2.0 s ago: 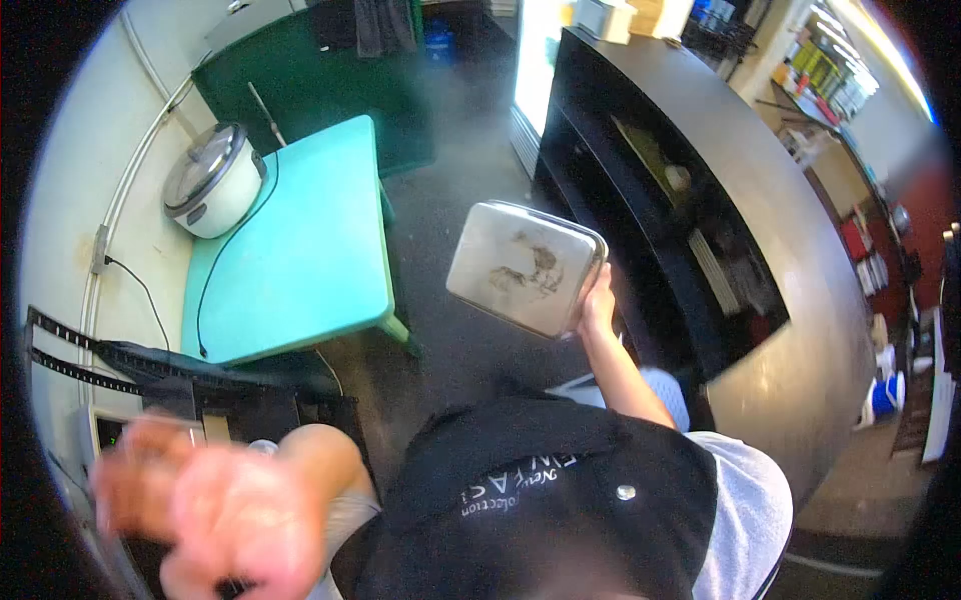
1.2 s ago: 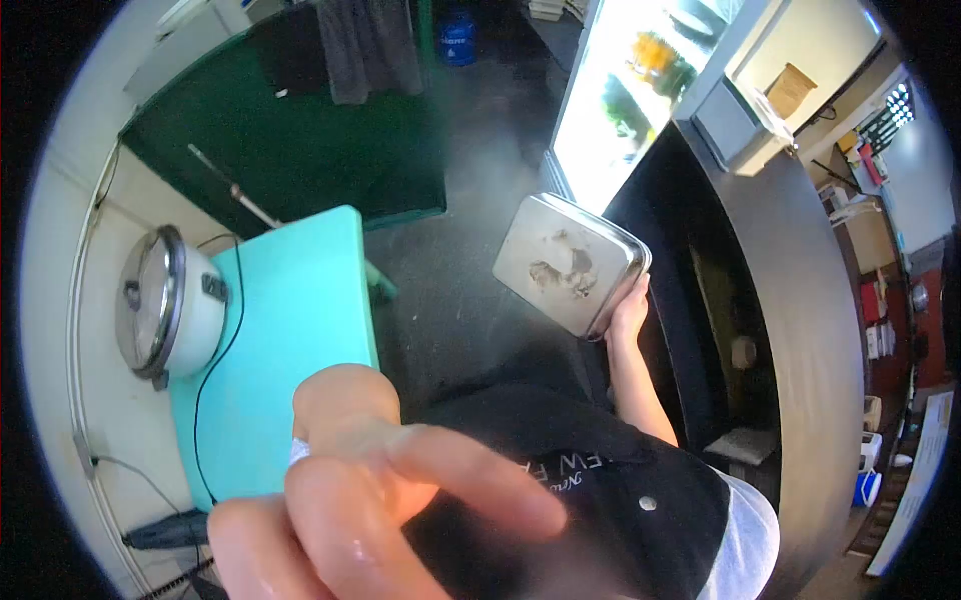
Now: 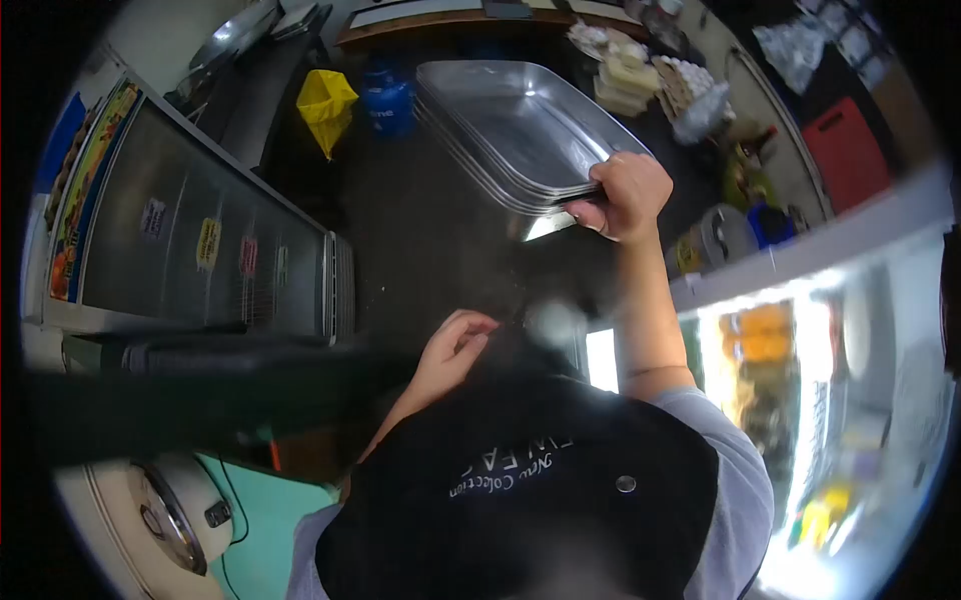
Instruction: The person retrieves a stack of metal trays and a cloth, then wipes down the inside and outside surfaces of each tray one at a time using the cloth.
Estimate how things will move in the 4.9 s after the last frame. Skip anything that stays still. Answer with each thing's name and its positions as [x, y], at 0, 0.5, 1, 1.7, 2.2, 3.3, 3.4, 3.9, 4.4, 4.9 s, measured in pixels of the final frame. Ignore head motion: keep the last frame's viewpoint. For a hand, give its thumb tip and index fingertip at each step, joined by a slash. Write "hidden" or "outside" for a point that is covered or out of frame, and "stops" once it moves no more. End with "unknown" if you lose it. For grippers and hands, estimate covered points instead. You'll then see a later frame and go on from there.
rectangular steel tray: [526, 127] [423, 85] [378, 80] [390, 37] [390, 37] [385, 23] stops
stack of steel trays: [514, 147] [426, 96] [380, 84] [392, 40] [392, 41] [386, 25] stops
grey cloth towel: [225, 357] [225, 357] [225, 357] [225, 357] [225, 357] [225, 357] [225, 357] [225, 357] [251, 354] [245, 304]
left hand: [483, 334]/[493, 323] [366, 133]/[392, 130] [323, 77]/[335, 76] [358, 23]/[361, 26] [359, 31]/[354, 33] [342, 62]/[349, 65] [345, 82]/[341, 88] [338, 187]/[345, 212] [291, 366]/[330, 398] [342, 323]/[358, 350]
right hand: [555, 204]/[597, 176] [470, 69]/[477, 48] [402, 34]/[406, 20] [413, 6]/[414, 5] [409, 12]/[409, 12] [400, 0]/outside [392, 6]/[399, 1] [376, 41]/[349, 46] [387, 75]/[373, 84] [390, 96]/[377, 105]

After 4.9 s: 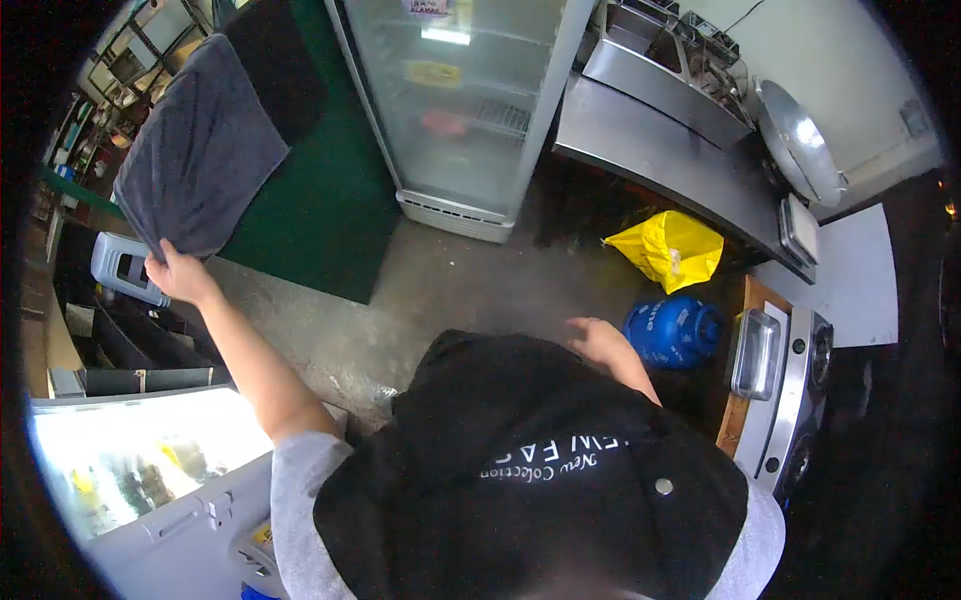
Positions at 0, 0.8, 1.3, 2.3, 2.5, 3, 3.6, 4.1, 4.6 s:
rectangular steel tray: [757, 354] [757, 354] [757, 354] [757, 354] [757, 354] [751, 357] [765, 356] [805, 330] [765, 332]
grey cloth towel: [198, 150] [229, 367] [522, 338] [751, 396] [777, 435] [787, 445] [762, 453] [788, 459] [747, 361]
left hand: [163, 235]/[155, 242] [249, 458]/[266, 467] [592, 293]/[608, 288] [790, 328]/[795, 314] [748, 323]/[745, 316] [761, 310]/[762, 307] [783, 319]/[781, 315] [797, 296]/[799, 293] [750, 309]/[744, 308]
right hand: [571, 339]/[570, 317] [481, 285]/[468, 270] [543, 292]/[523, 274] [754, 411]/[751, 403] [777, 419]/[774, 411] [785, 435]/[782, 432] [755, 440]/[751, 438] [788, 433]/[785, 427] [734, 361]/[723, 351]

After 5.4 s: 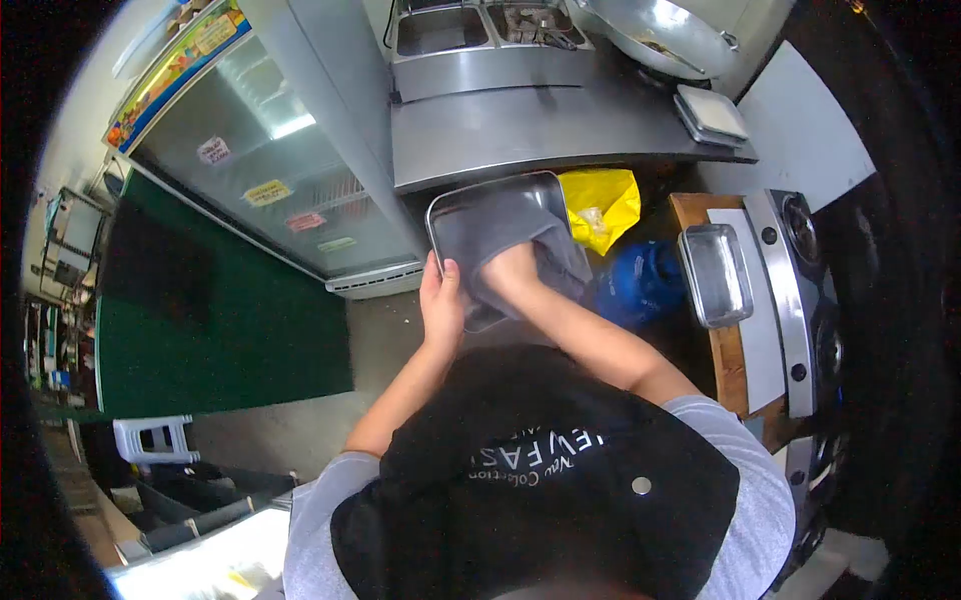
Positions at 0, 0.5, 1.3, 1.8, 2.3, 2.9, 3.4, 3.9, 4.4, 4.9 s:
rectangular steel tray: [499, 237] [433, 238] [445, 204] [467, 153] [459, 173] [472, 219] [451, 245] [466, 264] [480, 257] [474, 261]
grey cloth towel: [526, 255] [480, 240] [570, 231] [480, 221] [486, 235] [505, 267] [541, 198] [481, 230] [483, 227] [544, 270]
left hand: [452, 252]/[453, 238] [394, 253]/[391, 229] [387, 226]/[398, 214] [408, 192]/[417, 175] [395, 194]/[415, 189] [415, 227]/[433, 231] [401, 252]/[409, 241] [415, 288]/[428, 229] [424, 269]/[443, 224] [410, 300]/[419, 247]
right hand: [477, 234]/[480, 225] [468, 222]/[474, 210] [557, 196]/[562, 186] [440, 246]/[433, 239] [453, 279]/[441, 263] [462, 302]/[451, 292] [492, 189]/[497, 174] [442, 192]/[433, 185] [445, 184]/[434, 174] [544, 233]/[542, 223]

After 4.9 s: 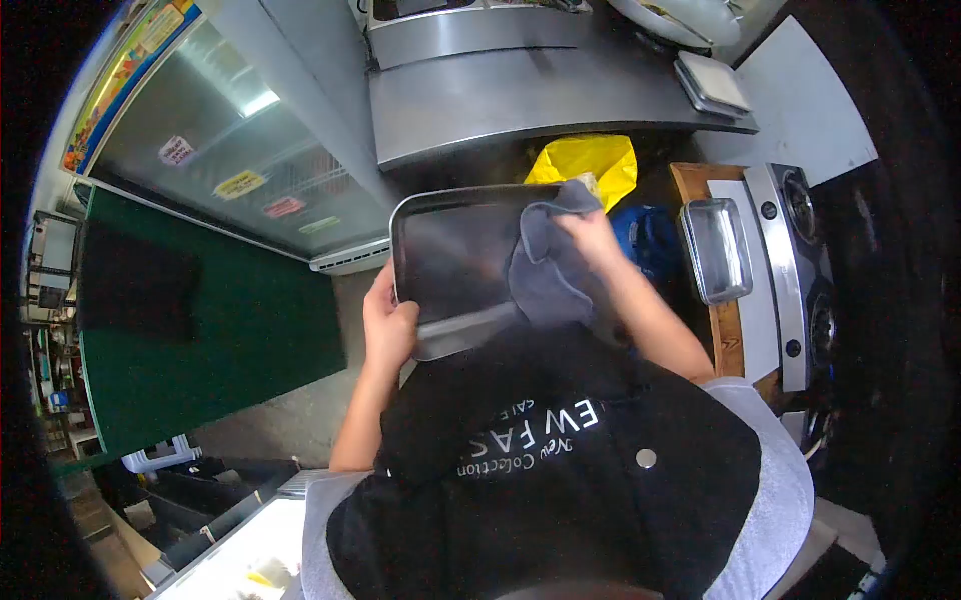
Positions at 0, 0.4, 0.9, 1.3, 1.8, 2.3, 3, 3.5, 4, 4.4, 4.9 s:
rectangular steel tray: [483, 267] [467, 231] [458, 231] [457, 237] [469, 213] [483, 210] [481, 217] [516, 271] [512, 270] [504, 255] [471, 231]
grey cloth towel: [550, 258] [548, 205] [603, 88] [553, 194] [481, 246] [506, 224] [526, 189] [521, 207] [531, 216] [543, 201] [543, 198]
left hand: [411, 306]/[416, 246] [402, 215]/[353, 147] [417, 195]/[417, 190] [406, 206]/[413, 213] [400, 230]/[418, 210] [413, 213]/[421, 196] [440, 220]/[429, 197] [466, 267]/[458, 224] [456, 267]/[457, 216] [440, 262]/[435, 214] [419, 228]/[388, 191]
right hand: [550, 218]/[547, 206] [551, 184]/[545, 168] [603, 100]/[619, 71] [503, 174]/[514, 155] [430, 268]/[425, 244] [430, 247]/[418, 216] [476, 182]/[472, 153] [477, 234]/[467, 214] [494, 221]/[491, 196] [507, 196]/[508, 186] [526, 167]/[529, 144]

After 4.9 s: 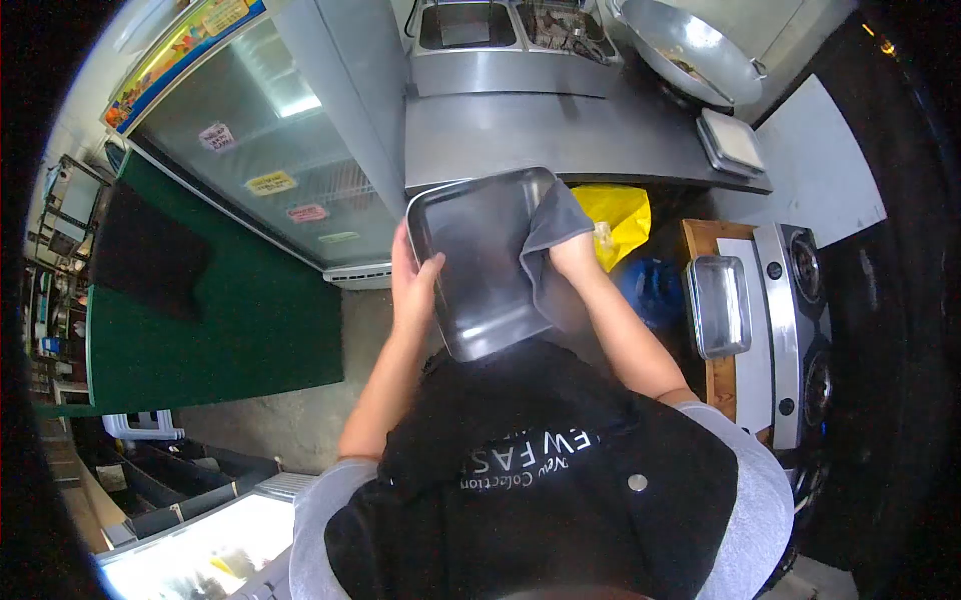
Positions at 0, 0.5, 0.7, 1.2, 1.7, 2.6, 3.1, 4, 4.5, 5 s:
rectangular steel tray: [485, 262] [519, 306] [519, 310] [499, 300] [531, 318] [489, 263] [521, 207] [504, 230] [452, 245] [440, 257]
grey cloth towel: [556, 240] [513, 245] [504, 253] [584, 257] [516, 261] [561, 302] [505, 299] [631, 277] [622, 266] [571, 266]
left hand: [437, 252]/[413, 213] [471, 278]/[464, 266] [469, 291]/[464, 280] [441, 293]/[452, 263] [476, 292]/[483, 274] [429, 286]/[434, 268] [472, 231]/[462, 205] [453, 206]/[471, 196] [450, 231]/[455, 223] [424, 241]/[439, 234]
right hand: [543, 208]/[548, 187] [497, 243]/[471, 228] [492, 258]/[465, 245] [568, 242]/[563, 234] [496, 270]/[486, 256] [559, 276]/[553, 274] [502, 270]/[498, 261] [628, 264]/[645, 232] [606, 239]/[611, 212] [577, 212]/[582, 204]

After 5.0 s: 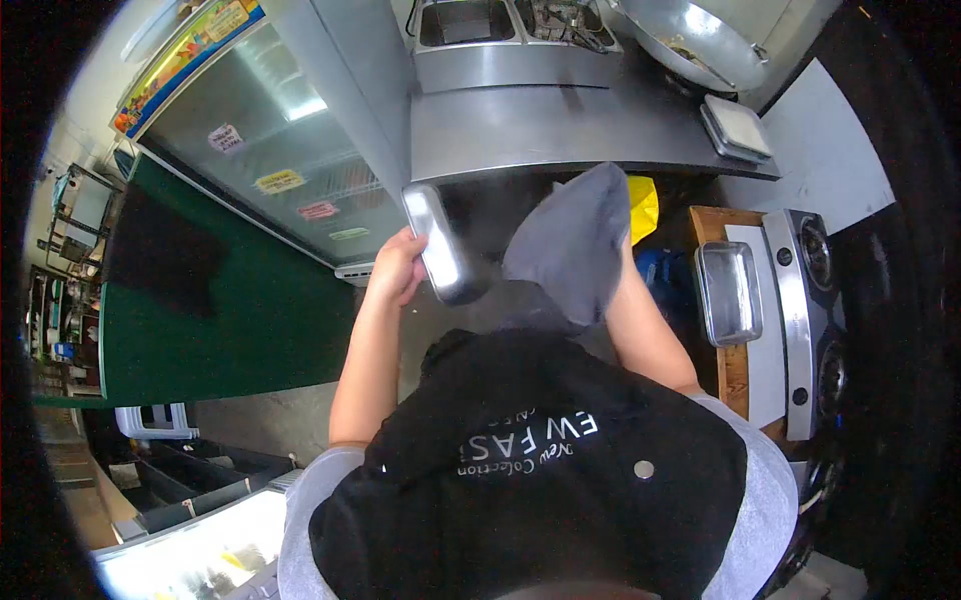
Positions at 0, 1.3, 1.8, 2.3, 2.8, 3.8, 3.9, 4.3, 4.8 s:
rectangular steel tray: [441, 243] [478, 230] [477, 205] [504, 222] [508, 259] [519, 269] [522, 262] [531, 274] [509, 272]
grey cloth towel: [571, 247] [556, 240] [554, 195] [583, 207] [552, 238] [614, 227] [601, 219] [577, 214] [616, 273]
left hand: [426, 228]/[441, 221] [413, 230]/[426, 223] [421, 234]/[444, 247] [437, 238]/[455, 260] [461, 254]/[474, 275] [442, 254]/[454, 281] [454, 243]/[463, 273] [454, 254]/[463, 284] [413, 267]/[432, 292]
right hand: [574, 195]/[578, 186] [524, 211]/[527, 191] [508, 191]/[514, 160] [555, 171]/[562, 144] [513, 213]/[503, 190] [566, 221]/[550, 204] [550, 215]/[532, 202] [538, 228]/[507, 205] [588, 224]/[570, 219]

